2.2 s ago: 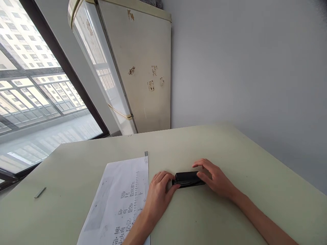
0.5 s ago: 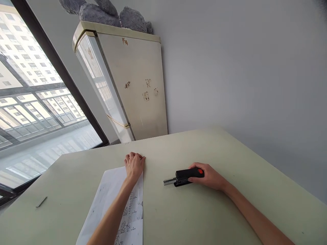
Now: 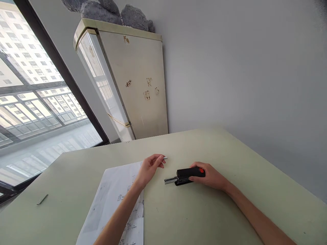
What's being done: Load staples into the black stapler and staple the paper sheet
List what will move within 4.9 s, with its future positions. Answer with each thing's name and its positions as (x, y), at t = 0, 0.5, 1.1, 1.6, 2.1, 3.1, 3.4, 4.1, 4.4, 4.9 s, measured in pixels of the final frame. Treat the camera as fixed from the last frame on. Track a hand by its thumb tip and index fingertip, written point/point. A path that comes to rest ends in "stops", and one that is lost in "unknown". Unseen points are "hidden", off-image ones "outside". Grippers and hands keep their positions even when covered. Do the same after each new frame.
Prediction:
black stapler: (190, 175) (190, 175) (190, 175) (190, 175) (191, 175) (191, 175) (190, 176) (189, 178) (187, 179) (186, 182)
short strip of staples: (165, 158) (166, 165) (163, 164) (167, 170) (169, 180) (171, 180) (171, 182) (171, 183) (169, 186) hidden
left hand: (163, 156)/(165, 160) (165, 162)/(169, 168) (161, 160)/(165, 162) (165, 169)/(166, 172) (170, 183)/(173, 181) (167, 183)/(167, 181) (168, 184)/(168, 184) (165, 186)/(167, 186) (167, 187)/(168, 188) (167, 188)/(169, 189)
right hand: (189, 178)/(190, 174) (189, 177)/(191, 174) (189, 177)/(191, 175) (189, 177)/(191, 175) (190, 177)/(191, 175) (191, 178)/(191, 173) (190, 179)/(190, 175) (189, 180)/(190, 176) (187, 183)/(187, 178) (185, 186)/(186, 181)

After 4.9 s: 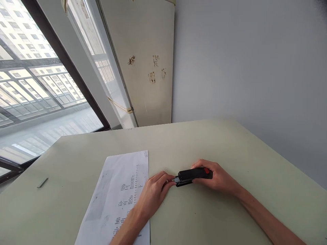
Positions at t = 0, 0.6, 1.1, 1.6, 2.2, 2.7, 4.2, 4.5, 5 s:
black stapler: (194, 175) (191, 178) (190, 179) (190, 178) (189, 170) stops
printed paper sheet: (120, 198) (120, 198) (120, 198) (120, 198) (121, 204) (135, 212) (148, 214) stops
left hand: (174, 181)/(176, 181) (174, 183)/(177, 184) (173, 181)/(175, 186) (173, 182)/(175, 184) (126, 164)/(122, 156) (130, 178)/(125, 166) (141, 172)/(143, 174) (146, 178)/(143, 172) (144, 178)/(142, 171)
right hand: (193, 180)/(194, 174) (191, 183)/(191, 178) (188, 182)/(188, 177) (188, 180)/(188, 176) (189, 173)/(188, 168) stops

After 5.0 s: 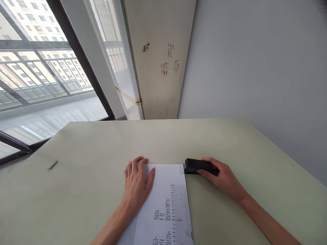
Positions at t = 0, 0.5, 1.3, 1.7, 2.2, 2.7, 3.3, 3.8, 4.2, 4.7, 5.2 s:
black stapler: (201, 166) (200, 166) (201, 168) (202, 168) (202, 168) (194, 173) (200, 171) (201, 170) (205, 169) (211, 168) (198, 168)
printed paper sheet: (160, 206) (162, 206) (161, 210) (162, 212) (161, 213) (160, 216) (160, 219) (160, 219) (160, 219) (161, 222) (157, 224)
left hand: (151, 169)/(149, 162) (152, 171)/(152, 163) (174, 194)/(177, 175) (174, 195)/(178, 177) (174, 195)/(178, 177) (174, 196)/(178, 178) (174, 196)/(178, 180) (175, 196)/(178, 180) (175, 196)/(178, 179) (174, 197)/(178, 181) (170, 191)/(171, 174)
right hand: (198, 169)/(197, 164) (198, 168)/(196, 164) (198, 171)/(196, 166) (197, 171)/(197, 166) (197, 171)/(197, 166) (177, 149)/(176, 144) (174, 150)/(173, 149) (174, 151)/(173, 150) (174, 153)/(174, 150) (173, 157)/(174, 148) (203, 160)/(198, 157)

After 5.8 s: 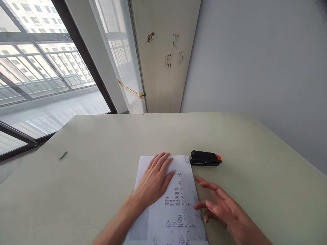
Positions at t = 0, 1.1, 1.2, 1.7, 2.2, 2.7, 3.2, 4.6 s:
black stapler: (205, 159) (205, 159) (205, 159) (205, 159) (205, 159) (200, 155) (192, 154) (194, 156)
printed paper sheet: (167, 199) (266, 178) (268, 171) (263, 164) (269, 161) stops
left hand: (173, 174)/(175, 160) (162, 162)/(162, 151) (162, 162)/(162, 150) (162, 162)/(162, 150) (162, 162)/(162, 151) (162, 163)/(162, 152) (162, 163)/(163, 152) (161, 160)/(161, 149)
right hand: (207, 194)/(198, 186) (291, 161)/(286, 157) (285, 156)/(280, 155) (252, 157)/(250, 147) (250, 150)/(244, 142) (212, 146)/(203, 153) (208, 149)/(197, 152) (198, 158)/(195, 156)

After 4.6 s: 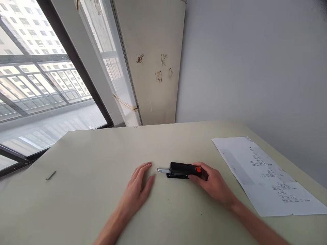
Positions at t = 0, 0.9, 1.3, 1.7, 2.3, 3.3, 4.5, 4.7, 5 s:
black stapler: (185, 171) (197, 191) (197, 189) (196, 167) (189, 166) (184, 170) (190, 172) (189, 171) (163, 151)
short strip of staples: hidden hidden (177, 207) hidden hidden (153, 185) (220, 162) stops
left hand: (153, 177)/(154, 165) (176, 179)/(200, 194) (177, 181)/(200, 196) (179, 187)/(180, 198) (163, 176)/(164, 174) (156, 172)/(159, 165) (192, 177)/(196, 169) (197, 173)/(196, 168) (169, 152)/(167, 148)
right hand: (190, 174)/(189, 170) (195, 169)/(200, 180) (198, 167)/(200, 178) (206, 161)/(196, 159) (198, 169)/(195, 163) (194, 177)/(192, 163) (218, 164)/(219, 162) (217, 166)/(217, 153) (211, 174)/(205, 171)

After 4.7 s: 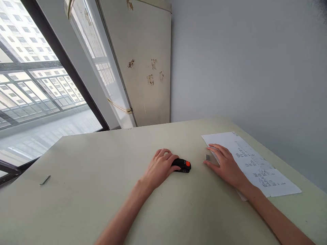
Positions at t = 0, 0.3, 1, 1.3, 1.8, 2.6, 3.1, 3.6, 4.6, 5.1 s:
black stapler: (178, 165) (155, 150) (130, 141) stops
printed paper sheet: (244, 164) (244, 164) (244, 164) (244, 164) (244, 164) (244, 164) (244, 164) (244, 164) (242, 164) (228, 169)
short strip of staples: (208, 157) (208, 157) (208, 157) (208, 157) (208, 157) (208, 157) (208, 157) (208, 157) (208, 157) (197, 159)
left hand: (184, 167)/(184, 162) (159, 150)/(158, 147) (150, 157)/(150, 149) (156, 167)/(154, 173) stops
right hand: (205, 160)/(205, 149) (198, 168)/(193, 165) (195, 172)/(190, 174) (194, 171)/(191, 173) (194, 171)/(191, 175) (193, 170)/(191, 175) (192, 170)/(190, 175) (199, 162)/(197, 165) (211, 154)/(212, 152) (201, 160)/(200, 157)

